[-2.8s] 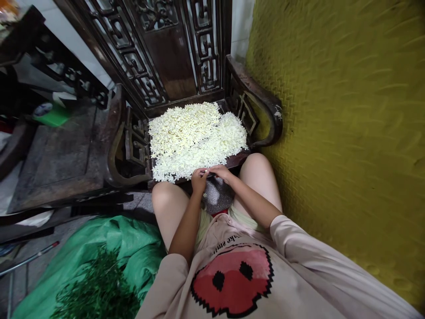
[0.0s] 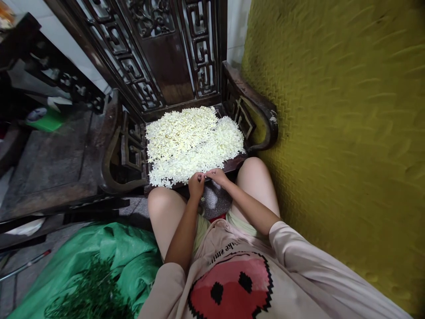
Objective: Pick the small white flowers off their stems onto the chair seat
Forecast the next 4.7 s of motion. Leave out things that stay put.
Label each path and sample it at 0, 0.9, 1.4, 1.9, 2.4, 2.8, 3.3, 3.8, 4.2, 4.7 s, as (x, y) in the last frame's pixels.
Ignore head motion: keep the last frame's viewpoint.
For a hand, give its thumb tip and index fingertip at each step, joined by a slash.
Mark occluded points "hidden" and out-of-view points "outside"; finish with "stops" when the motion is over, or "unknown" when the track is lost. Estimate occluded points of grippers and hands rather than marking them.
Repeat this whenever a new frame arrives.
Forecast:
small white flower: hidden hidden hidden (203, 174) (203, 174) (204, 174) (202, 174) (212, 173) stops
left hand: (203, 175)/(204, 176) (191, 175)/(193, 174) (197, 176)/(198, 175) (202, 176)/(202, 175) (202, 174)/(202, 173) stops
right hand: (205, 174)/(205, 176) (212, 167)/(211, 170) (205, 174)/(206, 175) stops

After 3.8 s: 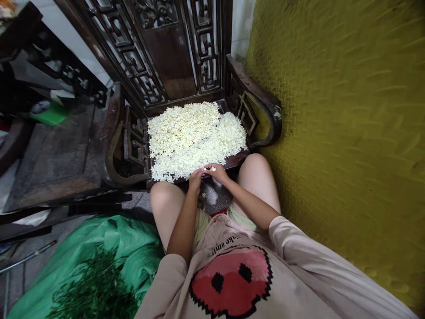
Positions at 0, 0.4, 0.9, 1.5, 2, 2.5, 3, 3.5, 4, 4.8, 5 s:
left hand: (203, 168)/(204, 169) (204, 168)/(204, 169) (203, 167)/(203, 170) (205, 169)/(205, 170) (200, 166)/(200, 169) (180, 166)/(182, 167) (186, 165)/(187, 165) (186, 162)/(184, 160) (207, 171)/(204, 169) (207, 170)/(205, 168) (204, 168)/(202, 168)

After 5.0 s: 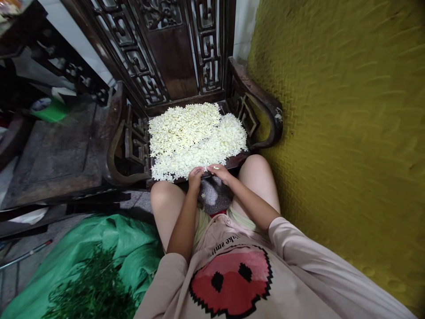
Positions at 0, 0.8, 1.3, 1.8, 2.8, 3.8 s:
left hand: (204, 168)/(203, 168) (175, 163)/(173, 160) (204, 169)/(206, 170) (170, 168)/(164, 165) (212, 174)/(213, 173) (185, 172)/(166, 175)
right hand: (207, 168)/(208, 170) (208, 167)/(210, 169) (207, 168)/(207, 171) (211, 163)/(208, 168) (209, 162)/(208, 174) (215, 160)/(213, 169)

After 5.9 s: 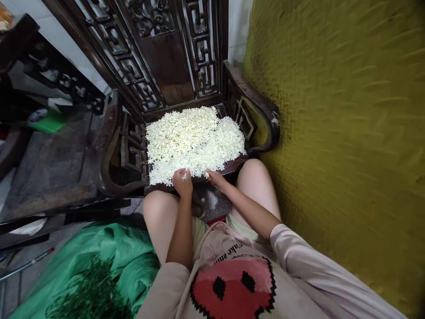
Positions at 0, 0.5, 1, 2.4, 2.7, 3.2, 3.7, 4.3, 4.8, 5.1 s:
small white flower sprig: (183, 176) (210, 182) (206, 180) stops
left hand: (189, 173)/(187, 172) (213, 185)/(210, 182) (207, 183)/(205, 179) (206, 182)/(204, 178) stops
right hand: (207, 167)/(205, 176) (211, 176)/(211, 183) (209, 177)/(208, 182) (208, 180)/(207, 181) stops

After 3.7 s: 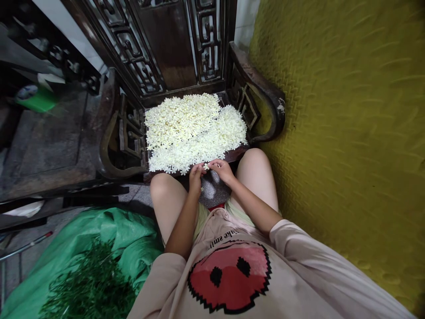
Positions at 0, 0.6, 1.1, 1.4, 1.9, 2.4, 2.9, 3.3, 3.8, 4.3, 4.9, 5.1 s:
left hand: (202, 166)/(205, 165) (205, 168)/(204, 168) (204, 167)/(202, 166) (204, 168)/(203, 168) (206, 168)/(203, 168) (206, 167)/(207, 169) (208, 169)/(206, 168) (208, 169)/(206, 168) (205, 167)/(207, 168) (188, 166)/(188, 167) (199, 166)/(199, 166) (202, 165)/(202, 167)

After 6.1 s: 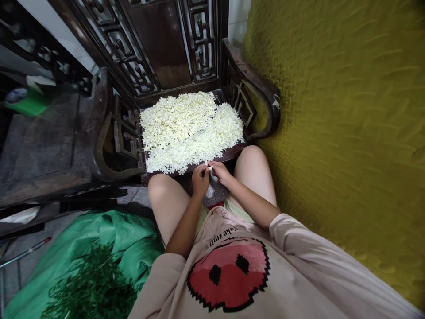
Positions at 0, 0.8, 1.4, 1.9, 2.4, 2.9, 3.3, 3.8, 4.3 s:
small white flower sprig: (210, 167) (213, 169) (209, 168) (208, 167) (209, 168) (202, 165) stops
left hand: (209, 169)/(209, 169) (212, 171)/(214, 171) (207, 170)/(209, 169) (207, 171)/(210, 170) (208, 170)/(209, 170) (199, 167)/(200, 167) stops
right hand: (207, 161)/(207, 165) (207, 161)/(209, 165) (206, 162)/(206, 166) (206, 163)/(206, 167) (208, 163)/(209, 168) (207, 163)/(209, 167) (214, 147)/(212, 149) (203, 166)/(205, 167) (202, 166)/(202, 167)

